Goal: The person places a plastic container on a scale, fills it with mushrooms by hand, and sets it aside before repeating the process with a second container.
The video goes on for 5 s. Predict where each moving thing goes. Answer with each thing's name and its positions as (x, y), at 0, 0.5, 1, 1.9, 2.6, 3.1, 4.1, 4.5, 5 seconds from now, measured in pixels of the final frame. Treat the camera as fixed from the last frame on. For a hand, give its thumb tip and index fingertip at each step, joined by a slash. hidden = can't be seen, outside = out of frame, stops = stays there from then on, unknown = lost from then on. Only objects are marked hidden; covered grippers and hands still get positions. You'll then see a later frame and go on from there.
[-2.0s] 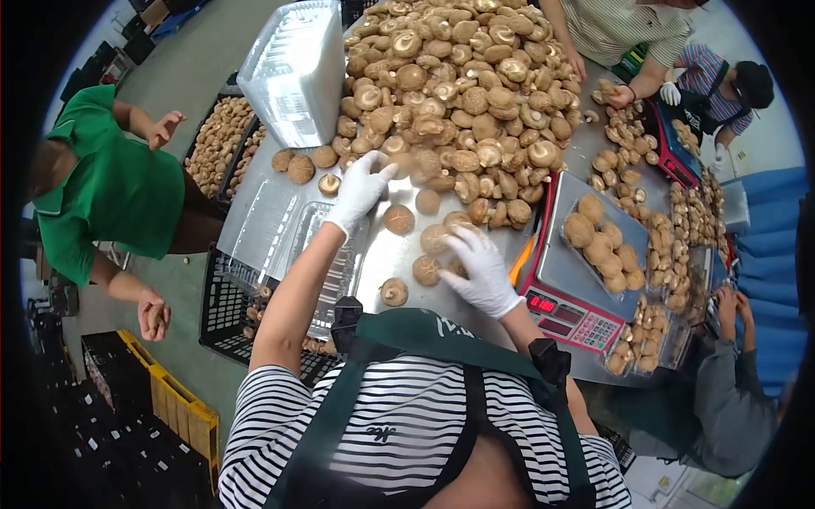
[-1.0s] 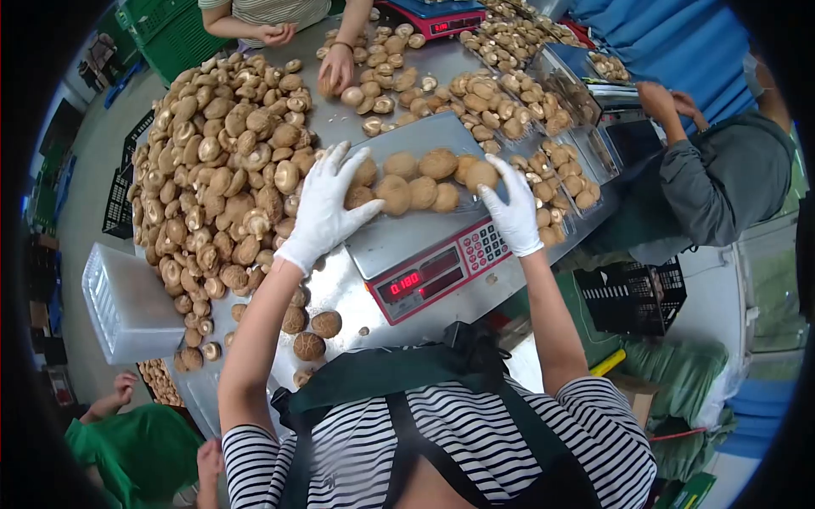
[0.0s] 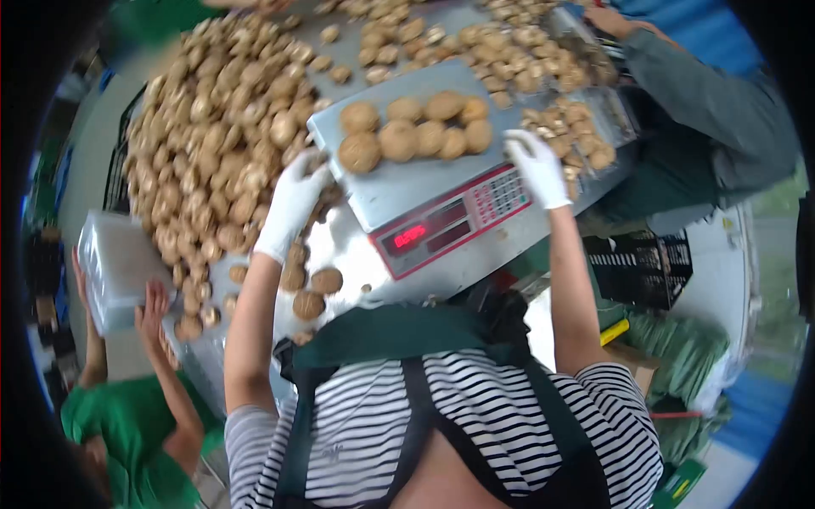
clear plastic tray: (415, 131) (424, 128) (526, 67) (541, 45) (498, 55) stops
clear plastic tray: (254, 372) (254, 372) (254, 372) (254, 372) (254, 372) (252, 372) (222, 287) (374, 147) (378, 130)
brown mushroom: (359, 151) (367, 144) (489, 43) (508, 17) hidden hidden hidden hidden hidden
handful of brown mushrooms: hidden hidden hidden hidden hidden hidden (269, 362) (296, 299) (294, 305)
left hand: (327, 169)/(329, 159) (342, 158)/(349, 139) (465, 41)/(469, 35) (552, 0)/outside (430, 499)/(447, 455) (274, 349)/(269, 355) (236, 321)/(219, 312) (310, 289)/(271, 269) (273, 292)/(272, 281)
right hand: (508, 143)/(507, 138) (501, 146)/(501, 140) (575, 111)/(577, 109) (571, 93)/(576, 87) (291, 240)/(276, 227) (291, 315)/(287, 307) (253, 281)/(239, 279) (414, 161)/(407, 144) (331, 297)/(304, 273)

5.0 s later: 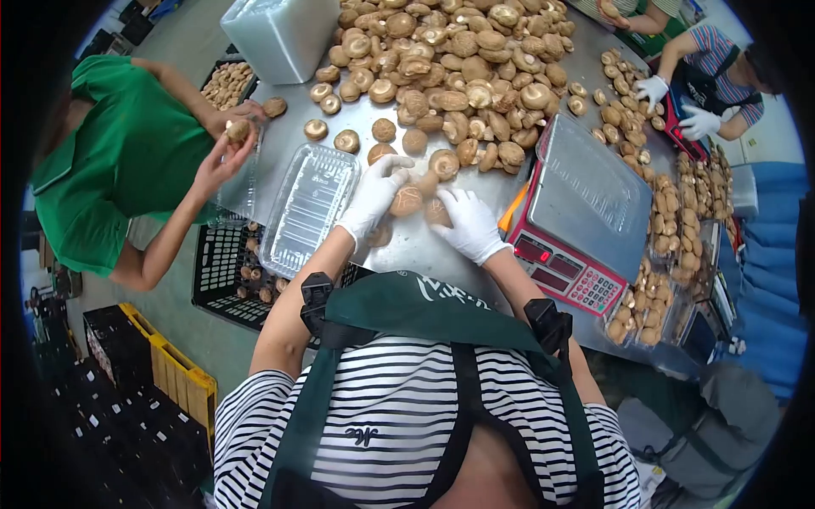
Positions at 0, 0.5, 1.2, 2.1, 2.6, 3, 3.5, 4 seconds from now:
handful of brown mushrooms: (405, 200) (393, 201) (266, 324) hidden hidden hidden hidden hidden
large brown mushroom: hidden hidden hidden hidden (465, 58) (445, 90) (271, 242) hidden
left hand: (407, 173)/(412, 167) (390, 168)/(396, 165) (274, 297)/(276, 287) (409, 94)/(408, 74) (389, 127)/(402, 106) (421, 86)/(433, 93) (265, 253)/(266, 243) (292, 225)/(285, 223)
right hand: (436, 227)/(440, 191) (416, 204)/(419, 173) (382, 183)/(379, 151) (457, 122)/(462, 101) (451, 63)/(452, 35) (440, 118)/(448, 48) (451, 113)/(473, 78) (466, 152)/(469, 126)

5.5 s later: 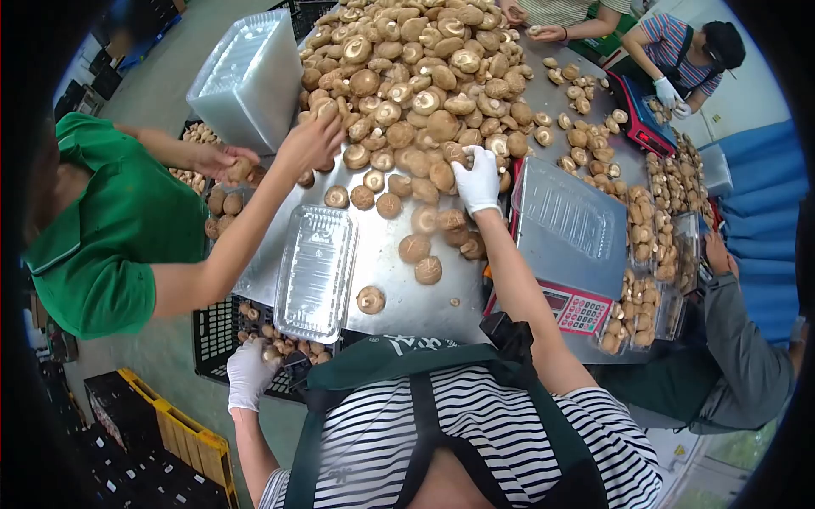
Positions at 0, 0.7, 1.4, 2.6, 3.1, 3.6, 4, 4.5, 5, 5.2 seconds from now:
handful of large mushrooms: hidden hidden hidden (412, 214) (330, 220) (340, 227) (354, 208) (551, 188) stops
handful of brown mushrooms: hidden hidden hidden hidden hidden (393, 184) (419, 178) (572, 221) (575, 209) (566, 199)
left hand: (277, 358)/(265, 341) (368, 244)/(367, 228) (452, 142)/(441, 123) (407, 229)/(406, 206) (315, 198)/(329, 192) (310, 207)/(337, 204) (336, 182)/(364, 184) (555, 204)/(569, 176) (554, 199)/(558, 164) (556, 190)/(556, 164)
right hand: (451, 164)/(463, 151) (471, 145)/(473, 142) (442, 190)/(452, 165) (436, 209)/(432, 192) (412, 192)/(409, 175) (393, 193)/(387, 185) (412, 200)/(411, 177) (569, 204)/(574, 197) (572, 212)/(593, 190) (555, 201)/(572, 180)

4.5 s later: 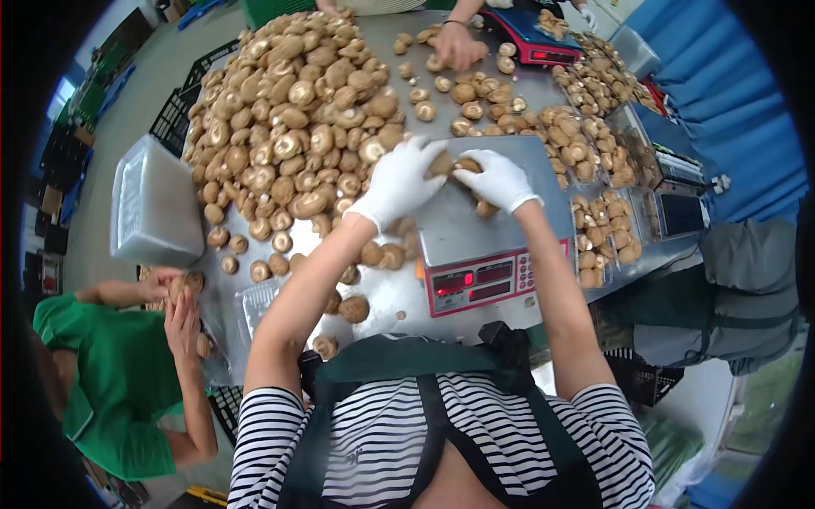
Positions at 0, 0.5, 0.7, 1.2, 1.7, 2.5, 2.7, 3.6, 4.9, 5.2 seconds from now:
handful of brown mushrooms: (476, 185) (468, 173) (457, 167) (470, 180) stops
handful of brown mushrooms: hidden hidden hidden hidden hidden (334, 223) (334, 221) (447, 188) (476, 176) (505, 167)
brown mushroom: hidden hidden hidden hidden hidden hidden (365, 240) (522, 183) (524, 172) (576, 211)
left hand: (440, 181)/(442, 145) (434, 178)/(425, 140) (430, 169)/(424, 140) (382, 271)/(377, 245) (337, 249)/(332, 229) (340, 237)/(331, 217) (343, 233)/(329, 217) (445, 196)/(437, 170) (505, 190)/(501, 152) (396, 168)/(384, 131)
right hand: (457, 172)/(465, 160) (459, 181)/(475, 145) (439, 178)/(451, 146) (372, 236)/(359, 221) (377, 226)/(371, 215) (372, 269)/(357, 246) (371, 265)/(358, 227) (518, 186)/(519, 160) (509, 191)/(521, 157) (587, 203)/(578, 195)

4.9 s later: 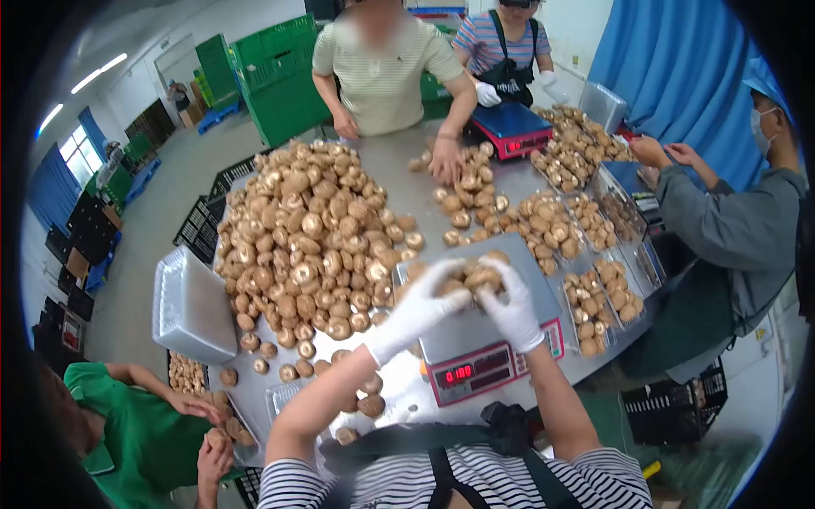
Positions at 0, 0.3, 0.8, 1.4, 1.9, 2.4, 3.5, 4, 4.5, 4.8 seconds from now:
clear plastic tray: (461, 280) (461, 280) (461, 280) (461, 280) (461, 280) (461, 280) (461, 280) (464, 286) (551, 224) (587, 209)
handful of large mushrooms: (421, 286) (421, 286) (421, 286) (421, 286) (421, 286) (421, 286) (421, 286) (423, 287) (524, 206) (571, 187)
handful of brown mushrooms: (457, 286) (457, 286) (457, 286) (457, 286) (457, 286) (457, 286) (457, 286) (460, 287) (550, 227) hidden
handful of brown mushrooms: (458, 282) (481, 270) (481, 270) (481, 270) (481, 270) (481, 270) (481, 270) (483, 269) (576, 219) hidden
brown mushroom: (489, 274) (553, 292) (537, 275) (563, 289) hidden hidden hidden hidden hidden hidden
left hand: (468, 294)/(465, 262) (388, 287)/(377, 257) (422, 283)/(416, 255) (378, 276)/(375, 261) (404, 349)/(405, 332) (395, 319)/(382, 286) (389, 306)/(389, 295) (403, 312)/(405, 298) (500, 217)/(504, 209) (552, 187)/(553, 183)
right hand: (479, 292)/(484, 261) (560, 282)/(553, 277) (525, 278)/(538, 259) (568, 289)/(566, 271) (424, 357)/(427, 319) (499, 271)/(507, 255) (552, 310)/(548, 301) (521, 278)/(523, 279) (597, 247)/(598, 248) (616, 239)/(618, 240)

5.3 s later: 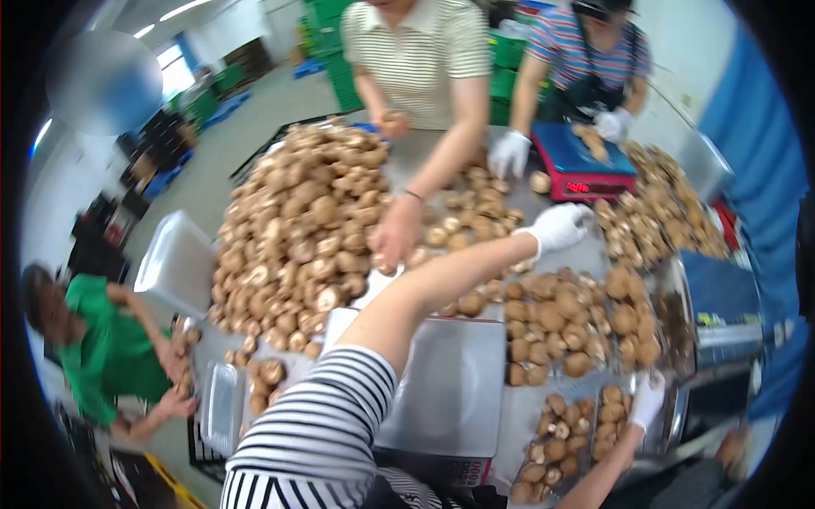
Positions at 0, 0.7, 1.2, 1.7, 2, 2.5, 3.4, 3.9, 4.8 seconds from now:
clear plastic tray: (632, 318) (530, 351) (530, 351) (530, 351) (530, 351) (530, 351) hidden hidden hidden
clear plastic tray: (223, 405) (213, 404) (215, 403) (184, 403) (184, 398) (366, 384) (316, 384) stops
clear plastic tray: hidden hidden hidden (210, 410) (194, 413) (227, 395) (219, 407) stops
large brown mushroom: hidden hidden hidden hidden hidden hidden (209, 385) (195, 418) hidden
left hand: (580, 228)/(583, 216) (231, 402)/(226, 399) (235, 405)/(233, 406) (194, 391)/(190, 391) (190, 390)/(184, 387) (243, 414)/(235, 402) (212, 397)/(219, 375) (192, 427)/(199, 406) (269, 427)/(263, 403)
right hand: (645, 375)/(651, 371) (471, 357)/(475, 331) (284, 386)/(283, 368) (201, 393)/(180, 372) (203, 388)/(182, 369) (381, 401)/(379, 394) (218, 404)/(202, 384) (260, 391)/(257, 368) (286, 407)/(275, 383)

